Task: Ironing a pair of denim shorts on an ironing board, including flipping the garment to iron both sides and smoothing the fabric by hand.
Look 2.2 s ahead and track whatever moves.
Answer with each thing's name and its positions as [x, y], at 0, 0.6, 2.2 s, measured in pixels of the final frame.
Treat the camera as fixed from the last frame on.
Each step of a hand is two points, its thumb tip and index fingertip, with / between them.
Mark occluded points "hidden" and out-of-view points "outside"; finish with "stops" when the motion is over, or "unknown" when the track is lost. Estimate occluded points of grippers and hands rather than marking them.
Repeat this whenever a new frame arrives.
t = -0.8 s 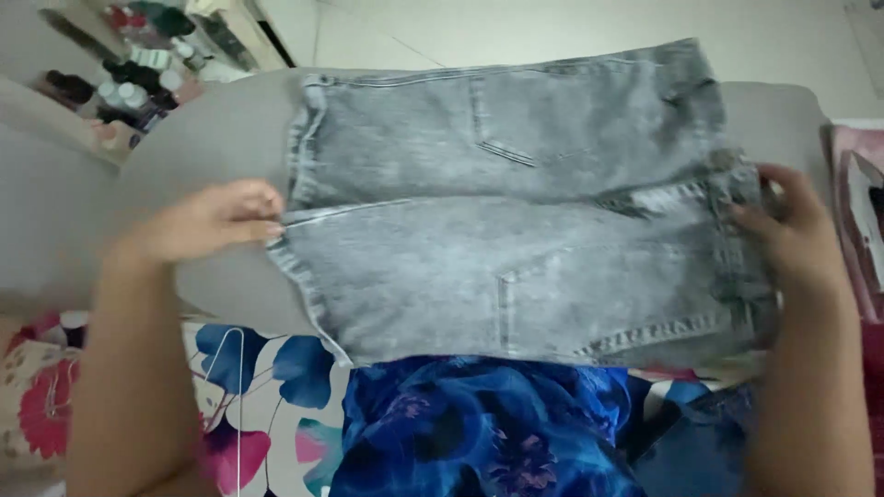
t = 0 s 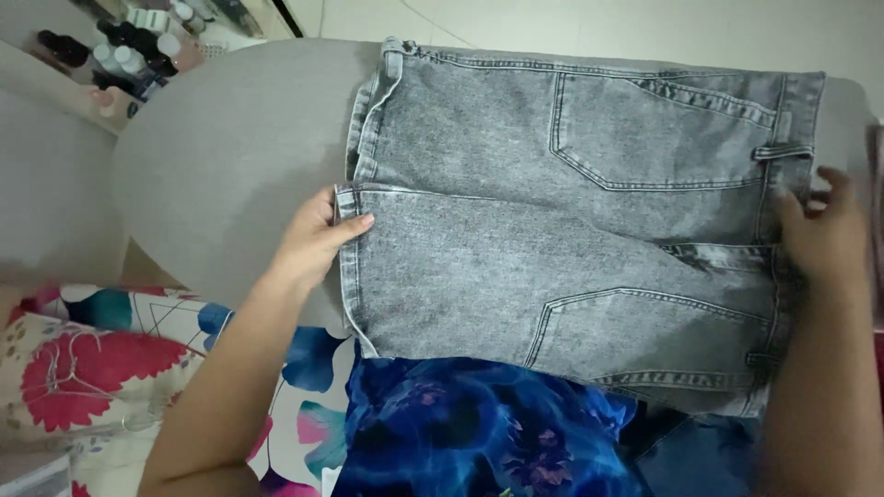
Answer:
gray denim shorts: [573, 221] [540, 204] outside
left hand: [374, 222]/[368, 196] [334, 29]/[316, 39] outside
right hand: [783, 195]/[823, 174] [782, 178]/[800, 189] outside

